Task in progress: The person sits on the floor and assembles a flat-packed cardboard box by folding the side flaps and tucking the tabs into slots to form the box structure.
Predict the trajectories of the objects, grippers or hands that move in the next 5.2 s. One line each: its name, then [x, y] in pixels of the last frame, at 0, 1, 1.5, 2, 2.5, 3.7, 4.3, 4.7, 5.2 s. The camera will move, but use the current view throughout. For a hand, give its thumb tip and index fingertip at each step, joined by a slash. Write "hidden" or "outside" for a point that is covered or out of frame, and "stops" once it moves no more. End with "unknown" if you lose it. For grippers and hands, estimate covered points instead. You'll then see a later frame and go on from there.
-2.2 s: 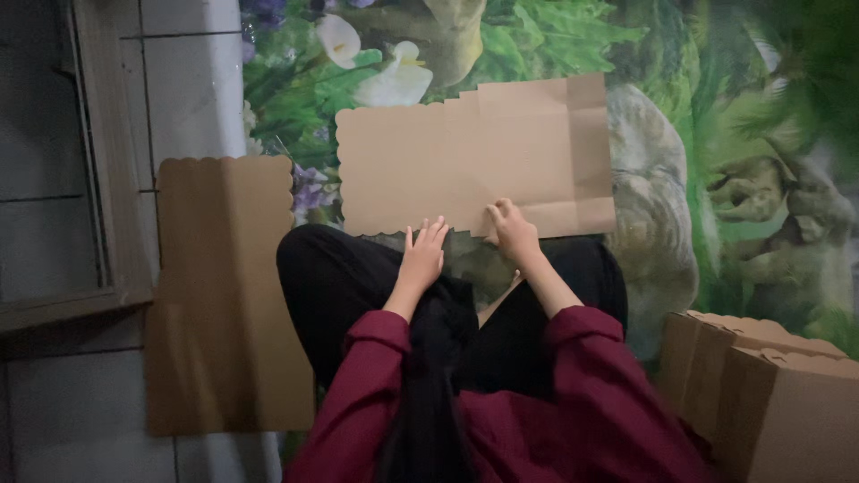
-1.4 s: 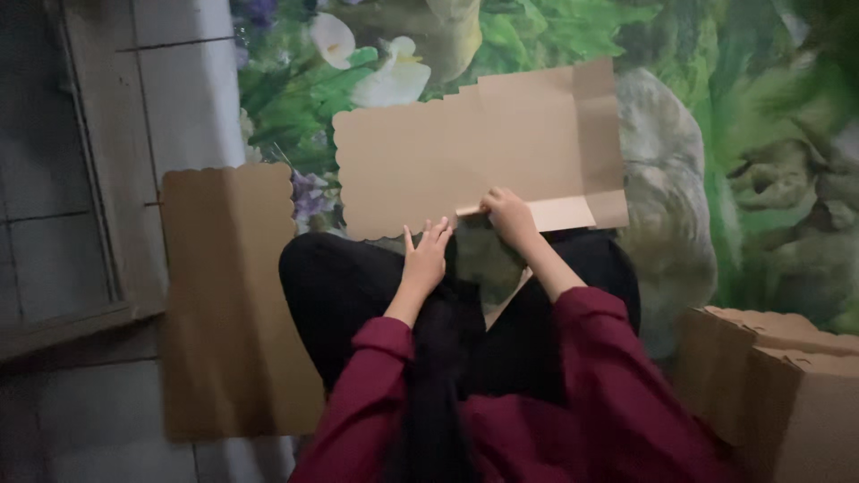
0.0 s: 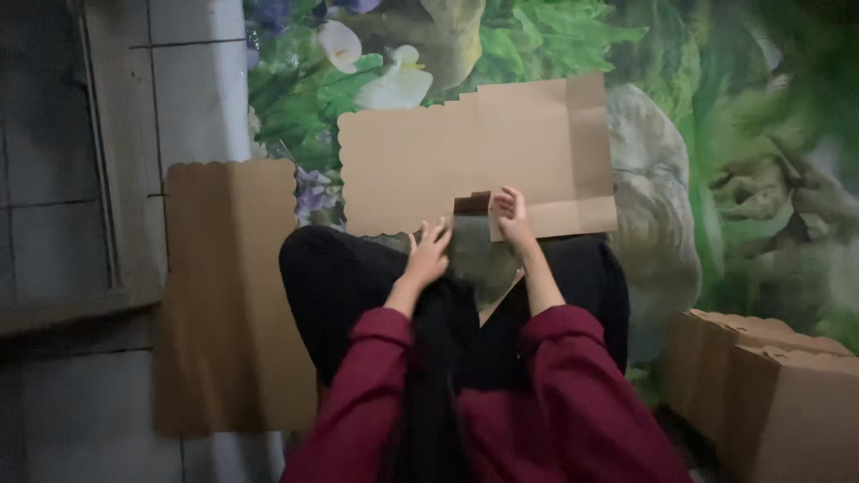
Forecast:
flat brown cardboard box blank: [478, 158] [478, 169] [513, 170] [512, 173] [515, 175] [514, 161] [515, 163] [515, 165] [508, 155]
left hand: [442, 260]/[452, 232] [428, 291]/[439, 287] [432, 265]/[428, 248] [413, 238]/[403, 230] [426, 261]/[388, 235] [437, 223]/[439, 216] [473, 258]/[468, 219] [460, 258]/[450, 223] [425, 251]/[411, 221]
right hand: [501, 222]/[503, 189] [471, 234]/[470, 223] [515, 232]/[524, 224] [492, 245]/[500, 244] [475, 239]/[464, 226] [487, 215]/[497, 212] [483, 233]/[483, 205] [482, 245]/[471, 213] [485, 263]/[485, 233]

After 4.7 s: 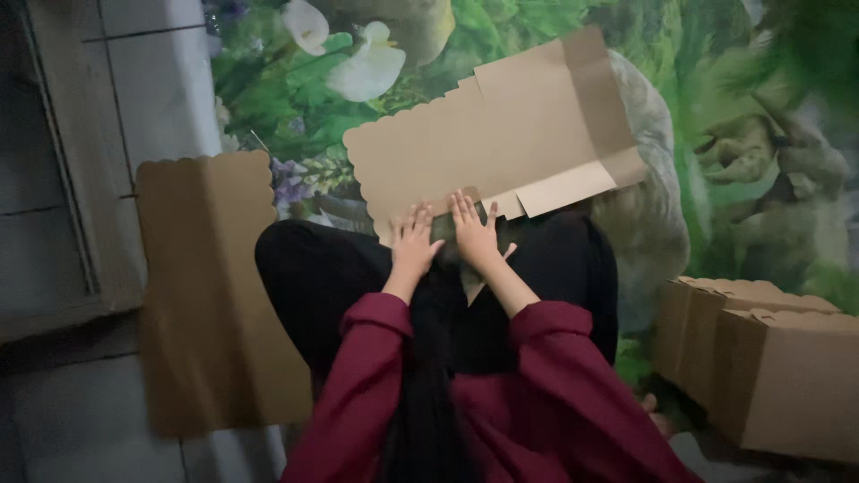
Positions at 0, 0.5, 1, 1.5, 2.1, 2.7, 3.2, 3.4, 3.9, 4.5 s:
flat brown cardboard box blank: [493, 144] [484, 134] [499, 123] [465, 118] [433, 107] [434, 114] [431, 114] [425, 115] [428, 112] [427, 108]
left hand: [444, 243]/[431, 207] [406, 239]/[390, 208] [449, 221]/[443, 226] [410, 234]/[410, 229] [403, 238]/[391, 215] [412, 261]/[396, 232] [410, 263]/[395, 233] [410, 262]/[395, 234] [392, 239]/[378, 218] [382, 235]/[374, 219]
right hand: [464, 228]/[451, 197] [468, 246]/[466, 216] [457, 220]/[467, 214] [473, 217]/[483, 201] [497, 222]/[507, 204] [491, 231]/[492, 224] [478, 260]/[489, 215] [471, 257]/[482, 213] [456, 267]/[442, 233] [459, 269]/[440, 229]

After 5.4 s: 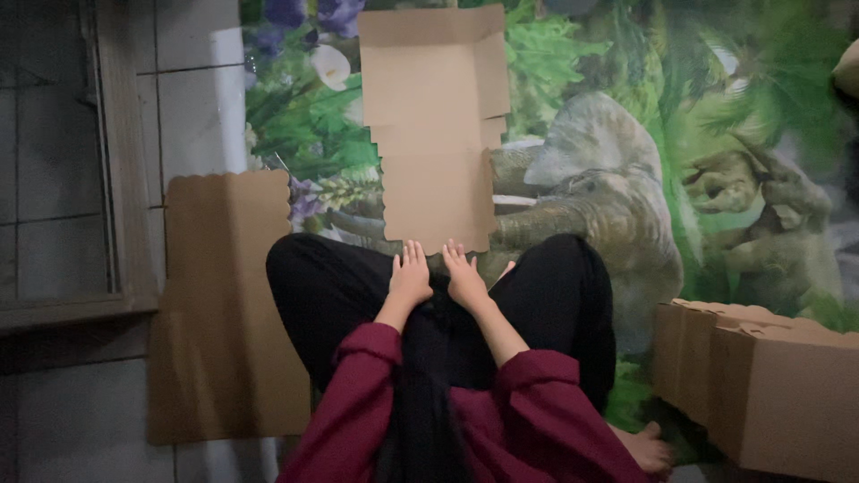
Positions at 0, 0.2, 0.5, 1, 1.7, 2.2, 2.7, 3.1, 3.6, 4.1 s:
flat brown cardboard box blank: [436, 131] [436, 132] [436, 136] [442, 125] [392, 168] [391, 160] [395, 149] [394, 150] [404, 177] [407, 177]
left hand: [423, 289]/[417, 244] [428, 297]/[420, 244] [427, 254]/[398, 230] [415, 238]/[410, 232] [426, 238]/[423, 242] [447, 237]/[445, 237] [408, 226]/[408, 221] [408, 242]/[406, 229] [431, 236]/[433, 227] [434, 219]/[433, 215]
right hand: [460, 284]/[445, 248] [459, 282]/[445, 247] [458, 276]/[448, 251] [456, 269]/[453, 261] [482, 246]/[494, 235] [457, 247]/[461, 220] [464, 237]/[465, 210] [466, 227]/[462, 211] [498, 234]/[480, 222] [484, 227]/[488, 225]

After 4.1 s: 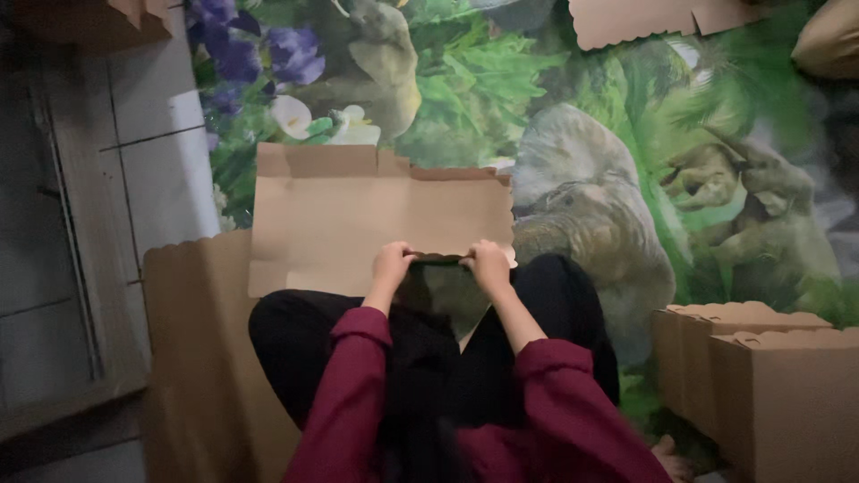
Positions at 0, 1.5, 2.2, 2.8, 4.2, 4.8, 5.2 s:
flat brown cardboard box blank: [381, 221] [379, 212] [378, 212] [373, 213] [437, 197] stops
left hand: [414, 258]/[413, 255] [451, 275]/[446, 244] [431, 268]/[421, 245] [287, 279]/[307, 280] [290, 292]/[296, 314] [290, 291]/[296, 313] [292, 287]/[301, 305]
right hand: [466, 261]/[470, 258] [459, 271]/[460, 243] [505, 259]/[501, 236] [476, 246]/[479, 224] [465, 257]/[456, 245] [460, 236]/[473, 215] [451, 238]/[451, 235]

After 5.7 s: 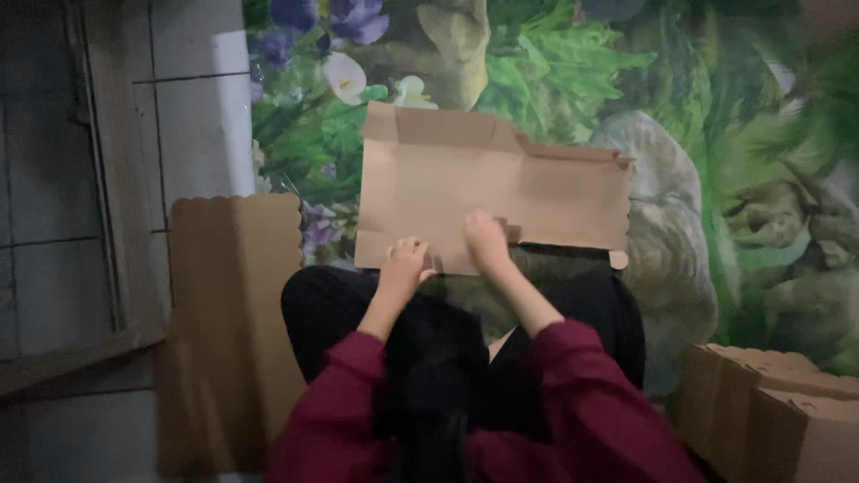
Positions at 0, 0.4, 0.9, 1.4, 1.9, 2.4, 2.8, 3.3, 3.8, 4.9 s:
flat brown cardboard box blank: [494, 192] [494, 187] [510, 195] [509, 195] [509, 196] [520, 201] [522, 203] [522, 196] [519, 181] [517, 184]
left hand: [431, 274]/[426, 248] [420, 283]/[426, 228] [432, 253]/[442, 252] [439, 242]/[432, 237] [462, 290]/[463, 253] [433, 261]/[414, 244] [425, 258]/[435, 259] [419, 250]/[424, 242] [439, 242]/[421, 219] [453, 274]/[448, 244]
right hand: [474, 234]/[473, 227] [463, 270]/[444, 240] [490, 266]/[498, 244] [492, 277]/[473, 238] [480, 266]/[474, 236] [482, 271]/[478, 232] [475, 264]/[476, 261] [484, 250]/[482, 248] [483, 230]/[486, 224] [504, 267]/[486, 242]

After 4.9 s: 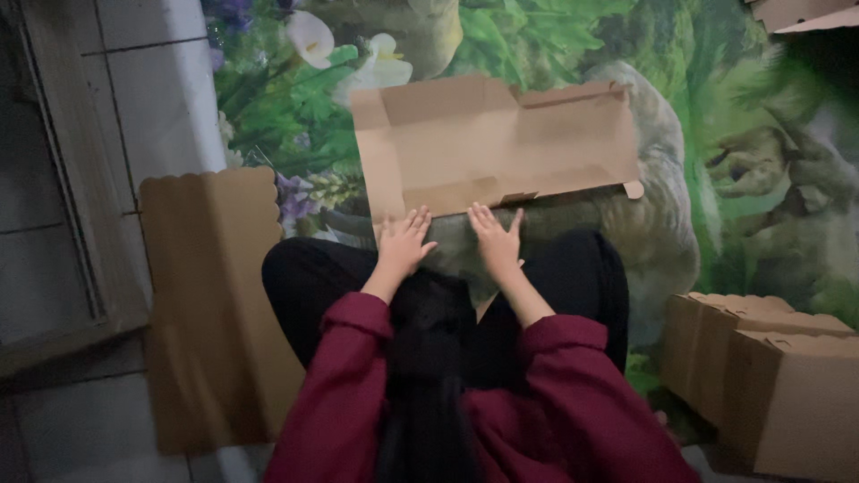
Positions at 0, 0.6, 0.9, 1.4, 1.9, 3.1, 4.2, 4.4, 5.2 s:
flat brown cardboard box blank: [497, 148] [498, 160] [500, 163] [497, 164] [499, 159] [459, 128] [439, 143] [439, 150] [462, 148]
left hand: [437, 244]/[431, 214] [398, 239]/[396, 219] [393, 252]/[393, 235] [401, 257]/[403, 242] [390, 244]/[387, 225] [393, 237]/[391, 229] [424, 283]/[413, 247] [415, 277]/[399, 241] [394, 252]/[391, 242]
right hand: [488, 233]/[468, 209] [506, 258]/[492, 240] [467, 291]/[447, 280] [442, 247]/[427, 229] [445, 225]/[439, 223] [496, 245]/[506, 230] [468, 281]/[471, 239] [468, 272]/[473, 240] [501, 260]/[505, 249]

